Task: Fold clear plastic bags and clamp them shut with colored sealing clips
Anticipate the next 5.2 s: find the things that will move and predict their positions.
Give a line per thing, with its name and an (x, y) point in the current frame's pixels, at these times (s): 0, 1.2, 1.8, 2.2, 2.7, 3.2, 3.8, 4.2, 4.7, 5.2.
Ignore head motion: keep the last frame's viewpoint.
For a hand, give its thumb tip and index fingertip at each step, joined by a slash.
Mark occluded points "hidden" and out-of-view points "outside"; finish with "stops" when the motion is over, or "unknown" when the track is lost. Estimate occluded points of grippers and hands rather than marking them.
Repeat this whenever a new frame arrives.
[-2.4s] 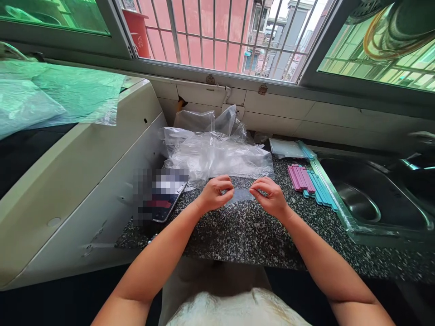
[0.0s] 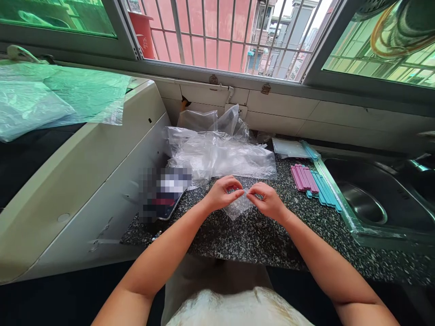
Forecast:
small clear plastic bag: (239, 206) (239, 208) (237, 197) (237, 197) (237, 200) (239, 202) stops
left hand: (243, 190)/(241, 192) (243, 192)/(241, 196) (236, 182)/(234, 186) (236, 183)/(234, 186) (238, 184)/(235, 188) (241, 186)/(238, 190) (243, 187)/(240, 191) (244, 190)/(242, 193) stops

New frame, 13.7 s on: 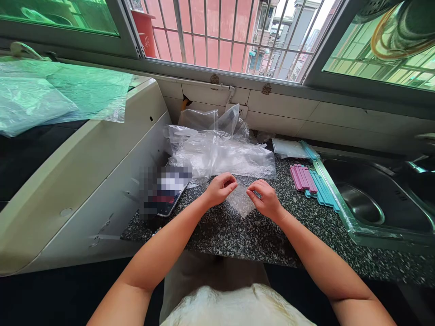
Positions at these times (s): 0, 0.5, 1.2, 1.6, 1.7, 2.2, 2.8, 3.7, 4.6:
small clear plastic bag: (241, 201) (240, 199) (239, 195) (238, 194) (237, 194) (236, 189) (236, 189) (237, 194) (238, 199)
left hand: (237, 183)/(234, 187) (236, 182)/(232, 187) (233, 179)/(230, 183) (233, 179)/(230, 184) (233, 179)/(229, 183) (230, 175)/(227, 180) (230, 175)/(226, 179) (232, 177)/(229, 181) (236, 183)/(233, 186)

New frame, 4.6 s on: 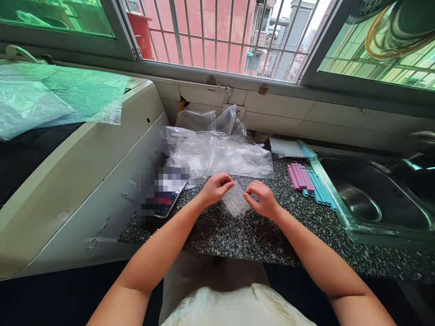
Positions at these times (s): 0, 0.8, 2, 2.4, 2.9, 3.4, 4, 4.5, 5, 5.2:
right hand: (244, 193)/(248, 199) (242, 193)/(245, 199) (247, 189)/(250, 196) (246, 190)/(249, 195) (251, 185)/(253, 190) (266, 171)/(265, 173) (309, 182)/(311, 183) (309, 182)/(310, 182) (309, 183)/(312, 185) (311, 183)/(313, 186)

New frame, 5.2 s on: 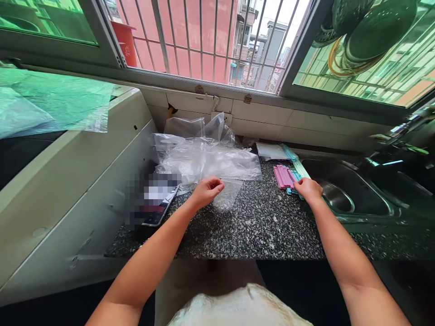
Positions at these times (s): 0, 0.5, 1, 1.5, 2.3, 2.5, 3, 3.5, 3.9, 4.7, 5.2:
small clear plastic bag: (228, 195) (226, 193) (224, 195) (222, 199) (220, 200) (220, 201) (222, 205) stops
pink sealing clip: (292, 177) (273, 164) (234, 181) (230, 188) (230, 189) stops
right hand: (295, 182)/(297, 184) (276, 171)/(277, 173) (242, 188)/(243, 191) (237, 193)/(238, 194) (237, 194)/(238, 194) (238, 194)/(238, 196) (235, 198)/(241, 200) stops

